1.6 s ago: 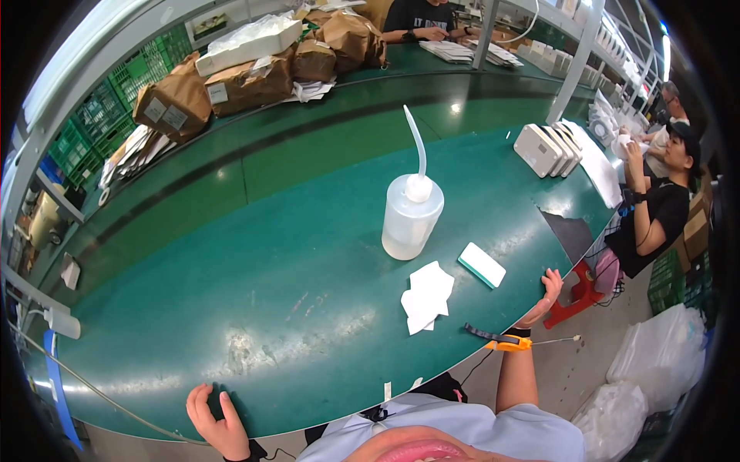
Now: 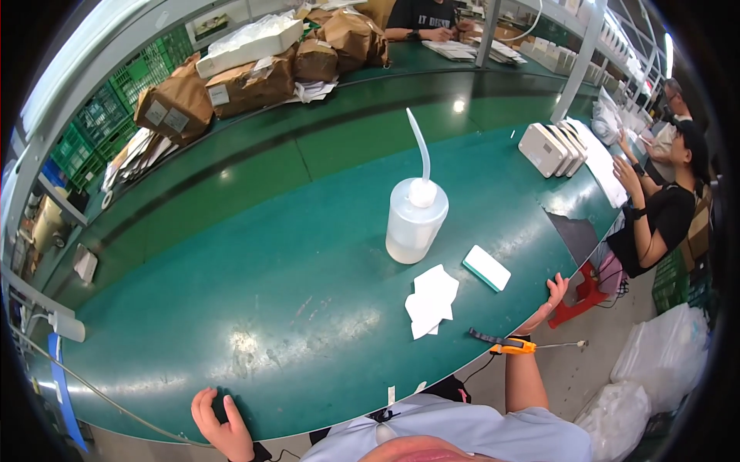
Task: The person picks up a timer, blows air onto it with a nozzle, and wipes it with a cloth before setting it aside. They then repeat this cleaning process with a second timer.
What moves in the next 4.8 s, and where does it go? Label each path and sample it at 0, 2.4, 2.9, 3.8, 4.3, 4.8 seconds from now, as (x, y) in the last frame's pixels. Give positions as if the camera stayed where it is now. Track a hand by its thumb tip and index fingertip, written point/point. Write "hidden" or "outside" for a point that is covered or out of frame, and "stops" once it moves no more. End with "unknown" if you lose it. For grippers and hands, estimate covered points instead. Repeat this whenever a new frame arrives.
white record-player-shaped timer: (86, 266) (86, 266) (86, 266) (86, 266) (86, 266) (158, 212)
left hand: (223, 403)/(213, 395) (223, 401)/(213, 394) (222, 400)/(213, 393) (227, 400)/(214, 393) (179, 318)/(160, 282) (147, 206)/(155, 209)

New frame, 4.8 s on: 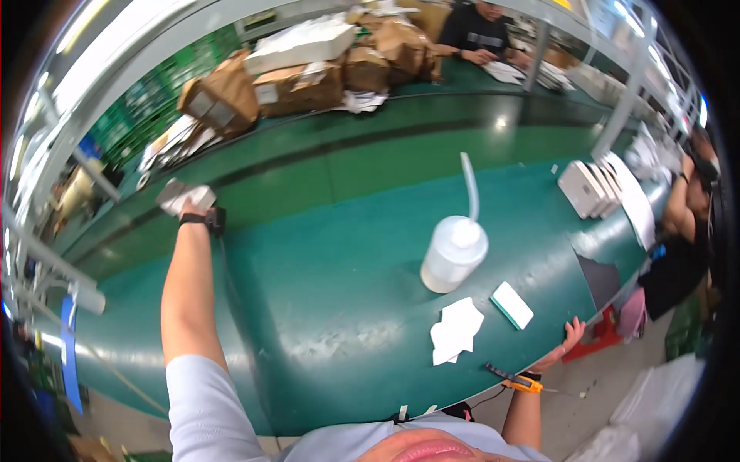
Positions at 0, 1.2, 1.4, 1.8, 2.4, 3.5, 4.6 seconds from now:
white record-player-shaped timer: (195, 200) (151, 300) stops
white record-player-shaped timer: (171, 193) (171, 193) (171, 193) (219, 176) (185, 187) (243, 360) (243, 360)
left hand: (184, 191)/(193, 194) (157, 313)/(160, 303) (196, 234)/(210, 229) (214, 168)/(222, 165) (180, 205)/(192, 197) (261, 383)/(279, 379) (464, 365)/(496, 333)

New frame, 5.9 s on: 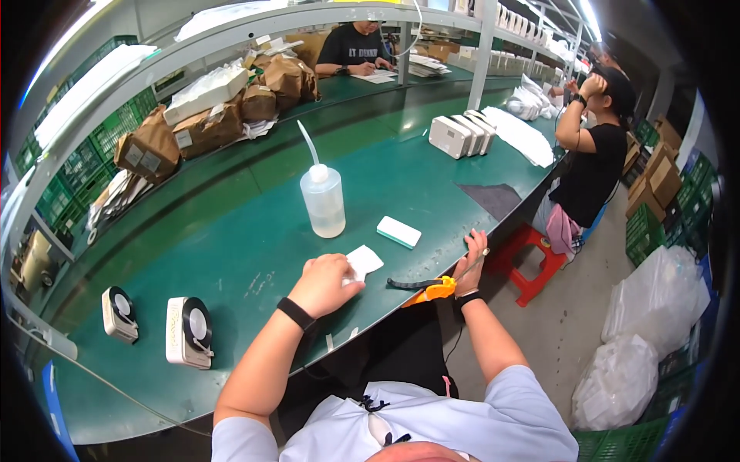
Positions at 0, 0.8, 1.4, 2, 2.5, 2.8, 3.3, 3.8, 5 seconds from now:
white cloth: (362, 263) (261, 229) (283, 234) (280, 225) (280, 230) (280, 232) (275, 235) (283, 244) (363, 279)
translucent squeeze bottle: (324, 202) (324, 202) (330, 192) (330, 301) (330, 314) (327, 316) (331, 280) (350, 208) (343, 212)
left hand: (354, 289)/(352, 269) (256, 219)/(253, 205) (270, 229)/(264, 225) (259, 217)/(270, 216) (264, 219)/(269, 219) (262, 219)/(268, 220) (257, 220)/(263, 220) (278, 229)/(276, 228) (200, 327)/(165, 310)
right hand: (461, 255)/(467, 238) (375, 248)/(375, 234) (321, 208)/(339, 184) (343, 306)/(353, 281) (343, 318)/(354, 295) (339, 323)/(349, 299) (335, 289)/(347, 265) (344, 220)/(367, 193) (362, 281)/(357, 260)

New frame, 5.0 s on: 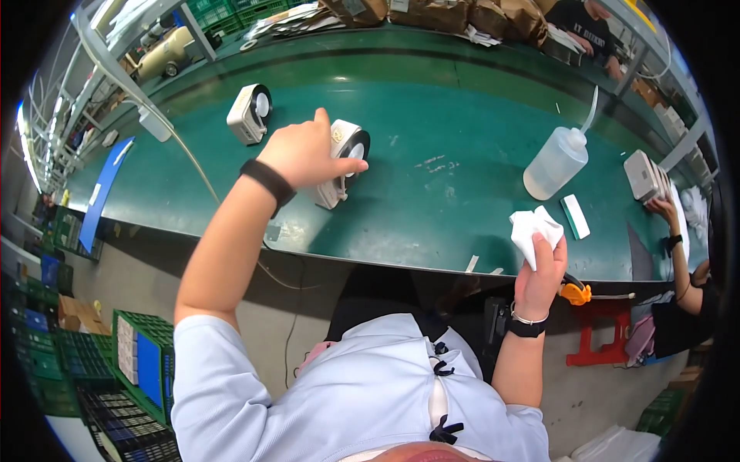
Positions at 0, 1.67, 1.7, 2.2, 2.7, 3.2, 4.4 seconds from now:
white record-player-shaped timer: (342, 162) (395, 252) (394, 250) (391, 271) (350, 207) (329, 222) (211, 305)
white cloth: (535, 233) (463, 237) (464, 234) (397, 226) (449, 236) (478, 180) (478, 180)
orange air blow gun: (576, 293) (576, 293) (576, 293) (576, 293) (576, 293) (576, 293) (379, 339)
left hand: (355, 167)/(321, 131) (369, 254)/(386, 231) (363, 238)/(384, 226) (369, 215)/(411, 220) (361, 202)/(398, 189) (343, 207)/(381, 193) (200, 314)/(229, 279)
right hand: (538, 235)/(543, 213) (487, 250)/(465, 239) (492, 243)/(468, 232) (431, 269)/(413, 237) (482, 251)/(481, 240) (549, 305)/(548, 299) (389, 353)/(406, 332)

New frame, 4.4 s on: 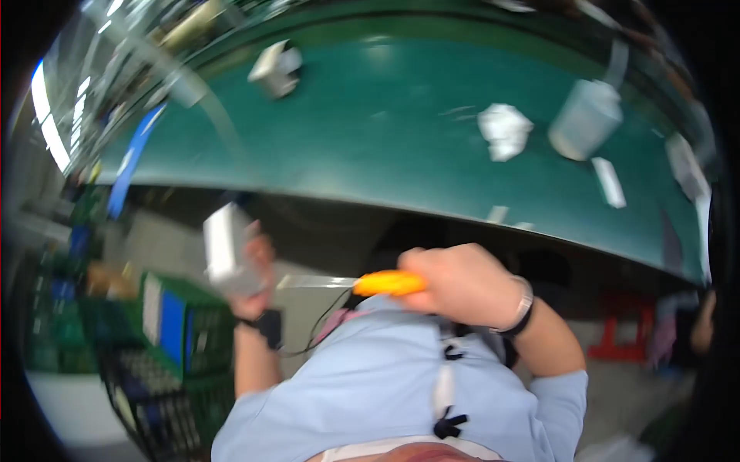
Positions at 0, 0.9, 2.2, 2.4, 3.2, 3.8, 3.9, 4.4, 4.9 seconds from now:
white record-player-shaped timer: (231, 249) (292, 214) (505, 195) (588, 236) (680, 181) (680, 167) stops
orange air blow gun: (388, 283) (606, 269) (596, 265) stops
left hand: (220, 258)/(252, 225) (264, 209)/(296, 200) (483, 174)/(497, 173) (439, 194)/(467, 177) (339, 159)/(329, 141) (349, 164)/(346, 157) (354, 164)/(351, 157) (364, 167)/(360, 160) (365, 183)/(359, 153)
right hand: (400, 302)/(421, 281) (590, 270)/(585, 252) (509, 241)/(517, 204) (590, 279)/(630, 258) (681, 181)/(683, 184) (658, 254)/(667, 233) (639, 287)/(655, 260) (597, 250)/(620, 248) (592, 263)/(624, 263)

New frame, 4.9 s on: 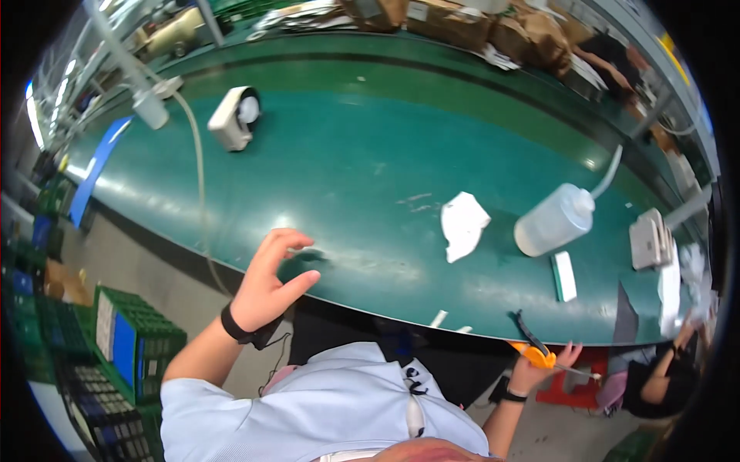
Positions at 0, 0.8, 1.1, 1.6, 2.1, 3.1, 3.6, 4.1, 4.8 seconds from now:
white record-player-shaped timer: (235, 118) (249, 112) (250, 209) (236, 304) (206, 307) (260, 253) (324, 267) (462, 290) (641, 263)
orange air blow gun: (538, 356) (553, 377) (449, 367) (378, 362) (360, 366) (568, 367) (540, 360) stops
left hand: (307, 273)/(303, 242) (252, 115)/(243, 95) (224, 237)/(224, 191) (212, 320)/(216, 284) (180, 318)/(201, 297) (274, 268)/(313, 250) (292, 269)/(342, 271) (486, 335)/(499, 291) (426, 282)/(451, 262)
right hand: (536, 338)/(570, 340) (541, 363)/(542, 348) (463, 363)/(460, 349) (399, 362)/(413, 351) (383, 370)/(401, 356) (553, 356)/(560, 343) (503, 348)/(507, 337) (466, 382)/(482, 388) (650, 282)/(647, 281)

